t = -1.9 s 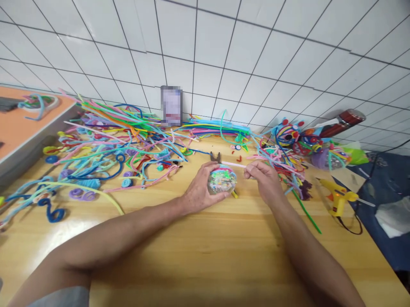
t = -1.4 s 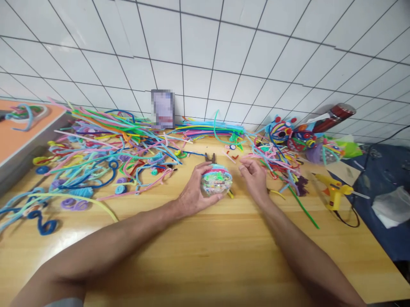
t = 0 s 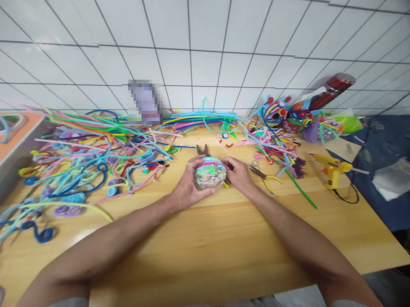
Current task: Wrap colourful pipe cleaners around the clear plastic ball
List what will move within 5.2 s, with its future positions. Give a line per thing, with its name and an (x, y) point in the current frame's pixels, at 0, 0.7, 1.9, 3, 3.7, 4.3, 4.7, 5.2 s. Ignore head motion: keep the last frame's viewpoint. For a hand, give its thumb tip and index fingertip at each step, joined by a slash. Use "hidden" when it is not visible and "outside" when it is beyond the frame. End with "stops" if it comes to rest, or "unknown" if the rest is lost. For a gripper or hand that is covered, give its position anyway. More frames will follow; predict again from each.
left hand: (216, 192)/(204, 162) (212, 187)/(201, 162) (214, 183)/(203, 154) (216, 185)/(203, 152) (217, 186)/(204, 151) (218, 187)/(205, 151) (219, 193)/(204, 150) (196, 175)/(184, 145)
right hand: (220, 165)/(216, 165) (223, 160)/(219, 166) (223, 160)/(217, 162) (221, 165)/(217, 157) (224, 172)/(222, 167) (222, 180)/(225, 179) (223, 177)/(225, 168) (234, 171)/(233, 161)

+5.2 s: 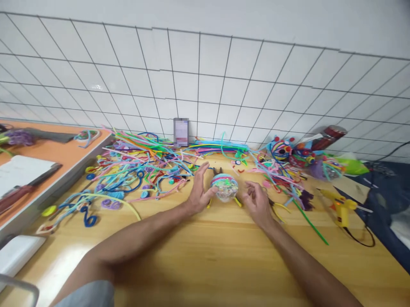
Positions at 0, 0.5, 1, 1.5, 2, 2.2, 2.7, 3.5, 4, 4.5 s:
left hand: (216, 189)/(209, 164) (265, 258)/(256, 255) (247, 229)/(246, 239) (247, 231)/(247, 238) (244, 233)/(245, 239) (245, 234)/(245, 239) (248, 233)/(247, 241) (234, 220)/(240, 221) (236, 219)/(235, 226) (233, 216)/(236, 221)
right hand: (246, 192)/(245, 183) (215, 269)/(210, 268) (212, 256)/(212, 253) (210, 259)/(212, 254) (209, 259)/(210, 255) (209, 260)/(210, 254) (217, 259)/(213, 256) (229, 250)/(226, 252) (228, 238)/(225, 242) (228, 236)/(228, 242)

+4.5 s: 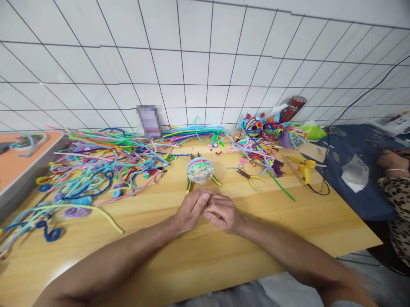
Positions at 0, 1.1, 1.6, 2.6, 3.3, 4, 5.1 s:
left hand: (208, 194)/(214, 200) (205, 181)/(197, 158) (205, 182)/(195, 157) (206, 182)/(197, 158) (207, 183)/(198, 158) (209, 185)/(198, 156) (203, 179)/(195, 154)
right hand: (205, 214)/(206, 219) (223, 178)/(220, 184) (242, 150)/(242, 150) (253, 126)/(254, 129) (240, 139)/(242, 143) (225, 160)/(224, 158) (220, 172)/(218, 174)

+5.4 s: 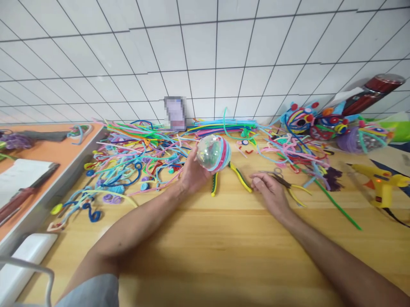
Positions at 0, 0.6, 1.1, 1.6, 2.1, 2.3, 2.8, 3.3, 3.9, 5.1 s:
clear plastic ball wrapped with pipe cleaners: (213, 153) (219, 156) (235, 177) (235, 176) (230, 171) stops
left hand: (199, 142)/(213, 141) (205, 145)/(216, 143) (226, 172)/(233, 163) (226, 169)/(236, 163) (239, 191)/(224, 154) (237, 188)/(223, 155) (237, 188)/(224, 158) (236, 187)/(224, 157) (236, 184)/(225, 157) (212, 148)/(217, 144)
right hand: (253, 178)/(249, 178) (252, 179)/(249, 178) (244, 192)/(253, 179) (244, 190)/(251, 179) (242, 187)/(243, 170) (241, 188)/(241, 171) (241, 187)/(241, 170) (244, 186)/(243, 169) (241, 188)/(244, 166) (267, 160)/(265, 151)

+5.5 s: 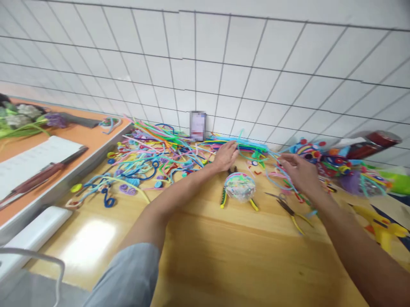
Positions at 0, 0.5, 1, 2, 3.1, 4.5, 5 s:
right hand: (279, 160)/(278, 157) (263, 154)/(264, 152) (260, 154)/(259, 151) (229, 150)/(226, 148) (232, 148)/(229, 146) (229, 154)/(228, 153) (231, 151)/(228, 149)

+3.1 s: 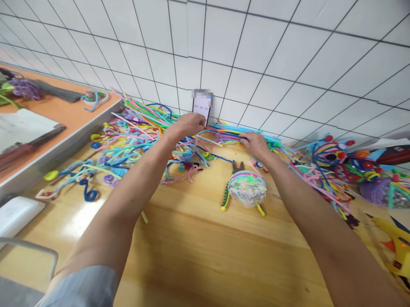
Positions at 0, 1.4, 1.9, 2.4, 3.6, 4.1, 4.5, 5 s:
clear plastic ball wrapped with pipe cleaners: (247, 188) (247, 188) (247, 188) (247, 188) (249, 185) (248, 196) (250, 199) (250, 199)
pinkish-red pipe cleaner: hidden hidden (230, 131) (217, 62) (289, 197) (292, 213) (289, 213) (290, 216)
left hand: (200, 128)/(203, 129) (221, 137)/(220, 138) (220, 130)/(218, 132) (176, 64)/(183, 77) (259, 199)/(258, 170) (254, 221)/(254, 186) (257, 220)/(257, 192) (255, 209)/(256, 193)
right hand: (241, 139)/(237, 137) (236, 146)/(235, 145) (239, 143)/(236, 140) (242, 140)/(241, 132) (295, 201)/(286, 201) (271, 203)/(270, 205) (267, 202)/(266, 206) (265, 203)/(264, 208)

